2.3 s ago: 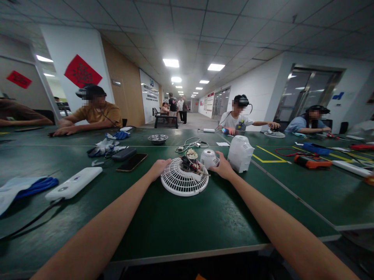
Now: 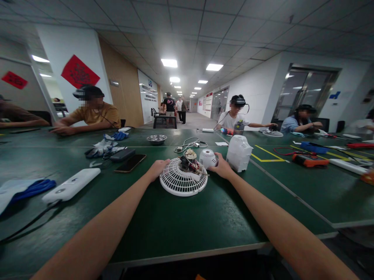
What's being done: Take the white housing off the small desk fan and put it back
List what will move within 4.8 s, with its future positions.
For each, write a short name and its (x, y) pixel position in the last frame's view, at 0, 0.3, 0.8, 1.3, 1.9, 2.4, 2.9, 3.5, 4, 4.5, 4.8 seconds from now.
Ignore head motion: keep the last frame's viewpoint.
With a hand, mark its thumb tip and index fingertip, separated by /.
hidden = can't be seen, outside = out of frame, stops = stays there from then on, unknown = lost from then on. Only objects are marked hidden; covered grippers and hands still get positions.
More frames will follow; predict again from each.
white fan grille with motor: (183, 176) (183, 176) (183, 176) (183, 176) (183, 178) (183, 179) (183, 180) (182, 185) stops
white vented motor housing: (207, 159) (208, 160) (208, 160) (209, 157) (190, 157) (191, 160) stops
left hand: (172, 159)/(170, 166) (172, 160)/(170, 166) (173, 159)/(170, 166) (172, 159)/(171, 166) (171, 160)/(171, 166) (171, 159)/(170, 166) (183, 168)/(183, 160) (185, 172)/(183, 162) stops
right hand: (210, 168)/(214, 153) (210, 168)/(214, 153) (210, 168)/(214, 153) (210, 163)/(217, 153) (194, 165)/(201, 150) (195, 170)/(198, 150) (195, 170)/(198, 149) (195, 170)/(197, 149) (195, 171)/(197, 149) stops

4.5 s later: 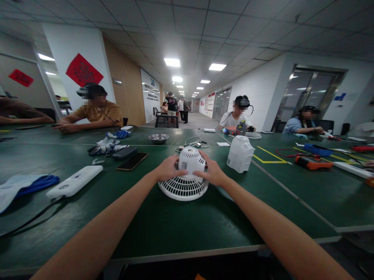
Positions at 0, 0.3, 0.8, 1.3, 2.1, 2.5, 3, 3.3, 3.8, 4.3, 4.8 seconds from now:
white fan grille with motor: (183, 184) (182, 184) (187, 181) (189, 183) (189, 182) (189, 183) (189, 181) (189, 177) (187, 175) stops
left hand: (186, 172)/(185, 161) (185, 173)/(185, 161) (185, 169)/(186, 155) (190, 179)/(186, 147) (190, 177)/(188, 150) (188, 183)/(189, 149) (189, 179)/(187, 148) (186, 167)/(184, 148) (174, 159)/(173, 158) stops
right hand: (196, 172)/(198, 149) (195, 173)/(197, 150) (196, 172)/(198, 150) (200, 177)/(197, 151) (201, 177)/(196, 152) (200, 178)/(196, 152) (201, 175)/(196, 150) (205, 172)/(202, 148) (210, 164)/(204, 149) (200, 171)/(202, 149) (199, 175)/(203, 149)

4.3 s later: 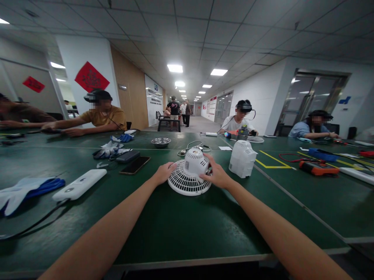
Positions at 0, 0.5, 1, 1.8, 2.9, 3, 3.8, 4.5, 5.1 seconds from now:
left hand: (176, 164)/(176, 163) (176, 164)/(176, 163) (176, 164)/(176, 163) (176, 164)/(176, 163) (176, 164)/(176, 163) (176, 164)/(176, 164) (176, 163)/(176, 164) (176, 164)/(176, 163) (169, 155)/(175, 160)

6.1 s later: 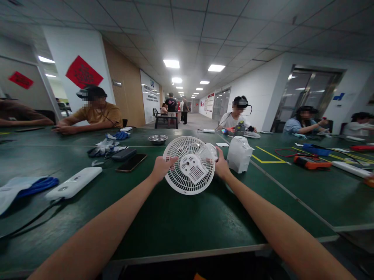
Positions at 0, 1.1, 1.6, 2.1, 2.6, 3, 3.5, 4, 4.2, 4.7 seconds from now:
white fan grille with motor: (188, 165) (180, 163) stops
white vented motor housing: (209, 154) (215, 162) (215, 162) (215, 162) (215, 162) (215, 162) (222, 160) hidden hidden hidden
stack of white housings: hidden (237, 154) (237, 154) (236, 153) (237, 144) (218, 150) (227, 147) (238, 152) stops
white vented motor housing: (241, 146) (238, 145) (237, 145) (237, 145) (243, 137) (220, 140) (229, 136) (240, 140) stops
right hand: (209, 159)/(215, 148) (233, 155)/(247, 145) (235, 152)/(246, 147) (233, 155)/(245, 149) (232, 150)/(245, 147) (216, 154)/(228, 149) (224, 151)/(237, 146) (235, 153)/(248, 148) (235, 151)/(250, 145) (238, 147)/(251, 142)

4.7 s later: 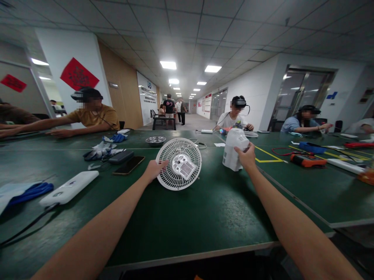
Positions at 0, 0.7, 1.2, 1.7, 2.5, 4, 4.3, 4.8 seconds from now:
white fan grille with motor: (179, 164) (179, 164) (178, 164) (178, 164) (179, 162) (178, 177) stops
white vented motor housing: (237, 140) (223, 140) (207, 158) (207, 158) (208, 159) hidden (205, 157) (197, 153)
right hand: (236, 147)/(248, 142) (224, 150)/(234, 140) (209, 167)/(216, 159) (205, 158)/(204, 160) (194, 162)/(192, 164) unknown

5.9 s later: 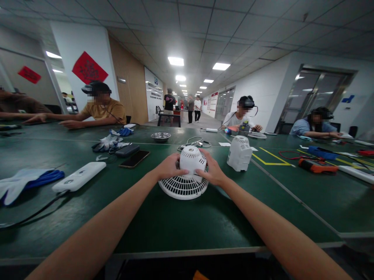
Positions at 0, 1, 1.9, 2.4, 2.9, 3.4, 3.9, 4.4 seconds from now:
left hand: (186, 172)/(188, 159) (187, 173)/(189, 156) (187, 172)/(188, 156) (187, 171)/(188, 156) (190, 176)/(188, 146) (190, 175)/(189, 150) stops

